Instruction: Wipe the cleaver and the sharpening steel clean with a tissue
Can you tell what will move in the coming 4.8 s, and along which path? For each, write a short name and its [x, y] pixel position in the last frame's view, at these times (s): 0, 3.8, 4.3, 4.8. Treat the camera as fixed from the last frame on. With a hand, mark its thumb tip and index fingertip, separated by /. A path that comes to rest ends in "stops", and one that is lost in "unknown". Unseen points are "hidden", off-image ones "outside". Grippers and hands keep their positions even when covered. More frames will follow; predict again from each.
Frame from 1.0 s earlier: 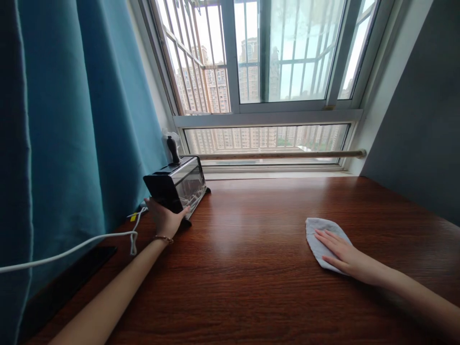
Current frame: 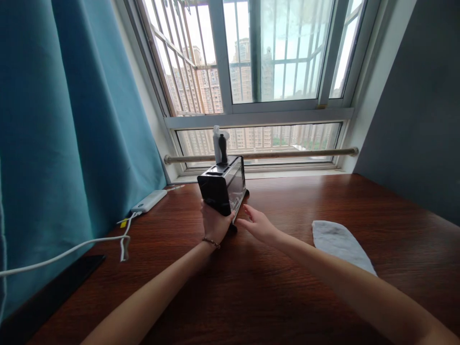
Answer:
white and black cleaning cloth: [342, 245] [316, 216] [315, 227] [317, 220]
black knife block: [224, 189] [279, 182] stops
cleaver with tissue-wrapped handle: [218, 142] [219, 126] [281, 206] [291, 228]
left hand: [237, 211]/[209, 197] [198, 111]/[196, 115] [263, 210]/[253, 193] [276, 222]/[290, 239]
right hand: [239, 220]/[239, 207] [319, 209]/[309, 208] [320, 218]/[302, 210] [313, 215]/[311, 212]

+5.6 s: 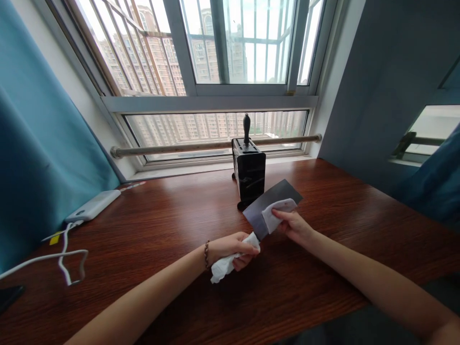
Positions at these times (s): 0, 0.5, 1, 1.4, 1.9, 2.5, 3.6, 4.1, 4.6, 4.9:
white and black cleaning cloth: [278, 213] [293, 198] [309, 183] [250, 230] [274, 200] [258, 235] [289, 212] [292, 210] [287, 211] [285, 209]
cleaver with tissue-wrapped handle: [262, 222] [257, 220] [255, 220] [270, 211] [252, 243] [263, 243] [255, 248] [255, 246] [252, 242] [253, 242]
left hand: [261, 255]/[252, 255] [257, 252]/[245, 251] [254, 250]/[246, 247] [252, 260]/[242, 253] [245, 282]/[231, 276] [240, 287]/[230, 280] [243, 290]/[232, 283] [245, 292]/[233, 282] [242, 283]/[234, 277] [242, 283]/[235, 279]

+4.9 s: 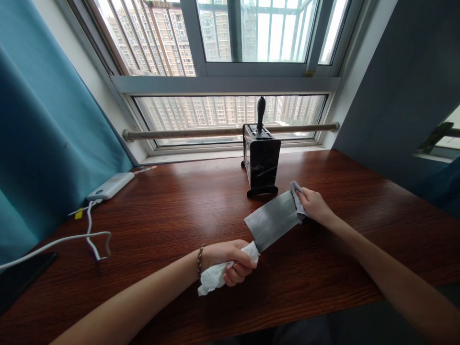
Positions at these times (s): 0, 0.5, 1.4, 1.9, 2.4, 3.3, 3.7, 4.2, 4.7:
white and black cleaning cloth: [298, 199] [308, 190] [266, 225] [289, 204] [297, 200] [319, 185] [270, 229] [300, 215] [298, 223]
cleaver with tissue-wrapped handle: [265, 230] [265, 228] [275, 227] [261, 233] [258, 217] [258, 225] [249, 225] [256, 224] [256, 224]
left hand: [255, 268]/[247, 263] [254, 269]/[245, 262] [256, 270]/[249, 264] [257, 270]/[245, 262] [236, 240]/[237, 238] [239, 228]/[230, 228] stops
right hand: [296, 191]/[299, 199] [309, 183]/[313, 186] [267, 251]/[250, 233] [279, 211]/[272, 197] [300, 186]/[294, 187] [329, 177]/[321, 178] [265, 254]/[250, 238] [290, 205]/[292, 204] [292, 210]/[292, 211]

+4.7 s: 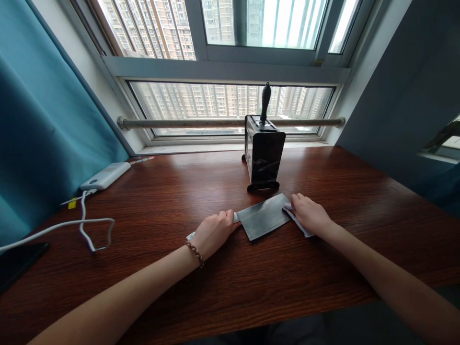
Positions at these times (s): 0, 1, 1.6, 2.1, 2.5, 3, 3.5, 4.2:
white and black cleaning cloth: [299, 219] [298, 223] [298, 221] [309, 212] [300, 220] [302, 223] [303, 223] [312, 219]
right hand: [293, 207]/[294, 207] [286, 212]/[288, 210] [287, 210]/[290, 209] [297, 198]/[300, 199] [287, 210]/[289, 208] [286, 214]/[290, 211] [287, 214]/[291, 211] [296, 207]/[300, 206]

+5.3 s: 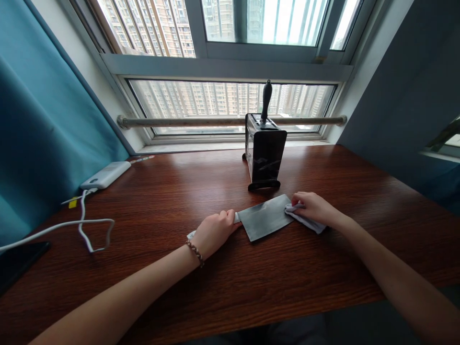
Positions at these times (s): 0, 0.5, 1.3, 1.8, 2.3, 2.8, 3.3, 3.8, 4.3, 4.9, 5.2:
white and black cleaning cloth: [306, 219] [304, 222] [308, 217] [302, 207] [289, 207] [276, 216] [298, 201] [277, 213] [297, 200] [286, 213] [284, 211]
right hand: [291, 210]/[294, 207] [290, 214]/[291, 211] [297, 206]/[299, 205] [294, 198]/[294, 196] [279, 210]/[275, 209] [273, 229]/[263, 223] [288, 203]/[285, 203] [275, 223]/[266, 220] [289, 205]/[288, 208] [278, 224]/[271, 218] [277, 220]/[271, 211]

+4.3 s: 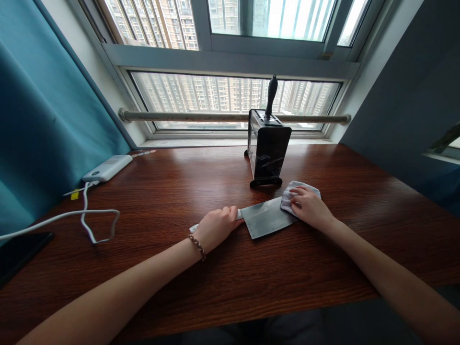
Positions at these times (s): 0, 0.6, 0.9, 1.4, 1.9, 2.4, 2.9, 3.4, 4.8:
white and black cleaning cloth: [299, 197] [288, 209] [286, 208] [284, 214] [291, 208] [308, 200] [298, 208] [302, 204] [317, 210]
right hand: [291, 202]/[290, 206] [279, 220]/[273, 215] [278, 217]/[272, 207] [276, 231]/[270, 219] [280, 217]/[273, 210] [287, 203]/[281, 201] [289, 202]/[281, 198] [284, 204]/[279, 197] [305, 208]/[296, 192]

